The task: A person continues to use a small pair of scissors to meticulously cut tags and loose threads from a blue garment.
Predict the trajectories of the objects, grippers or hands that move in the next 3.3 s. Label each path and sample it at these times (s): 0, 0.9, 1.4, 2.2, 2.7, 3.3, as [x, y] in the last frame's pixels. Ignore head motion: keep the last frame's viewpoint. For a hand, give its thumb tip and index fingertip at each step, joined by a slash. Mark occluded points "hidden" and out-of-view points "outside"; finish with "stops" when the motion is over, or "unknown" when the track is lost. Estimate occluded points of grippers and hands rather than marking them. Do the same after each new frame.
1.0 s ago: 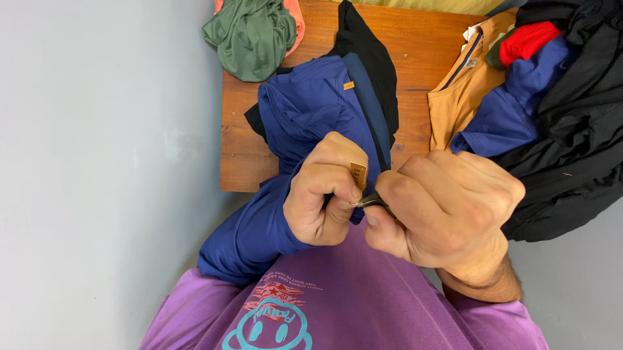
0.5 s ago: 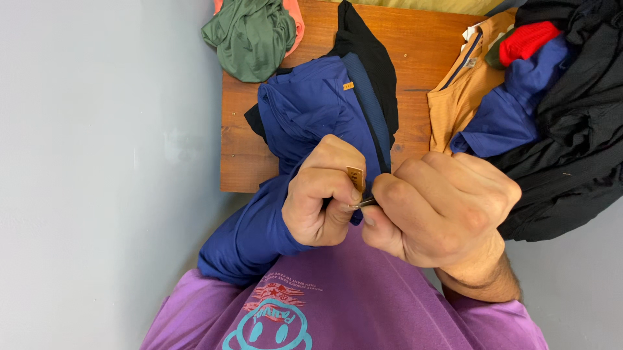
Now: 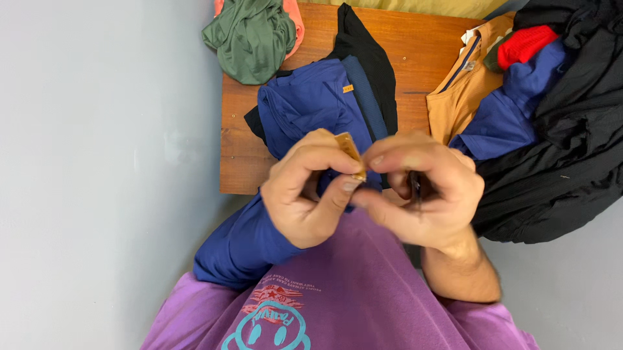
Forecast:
small black scissors: [415, 187] [407, 177] [408, 181] [419, 189] [424, 195] [412, 201]
small tan clothing tag: [350, 156] [366, 178] [364, 177] [367, 187] [364, 189] [357, 182]
left hand: [356, 179]/[357, 173] [356, 170]/[367, 170] [360, 178]/[361, 178] [365, 185]/[373, 177] [355, 187]/[360, 188] [348, 183]/[349, 191]
right hand: [350, 199]/[377, 172] [380, 179]/[377, 174] [376, 180]/[376, 176] [369, 187]/[382, 183] [366, 193]/[385, 194] [358, 189]/[376, 196]

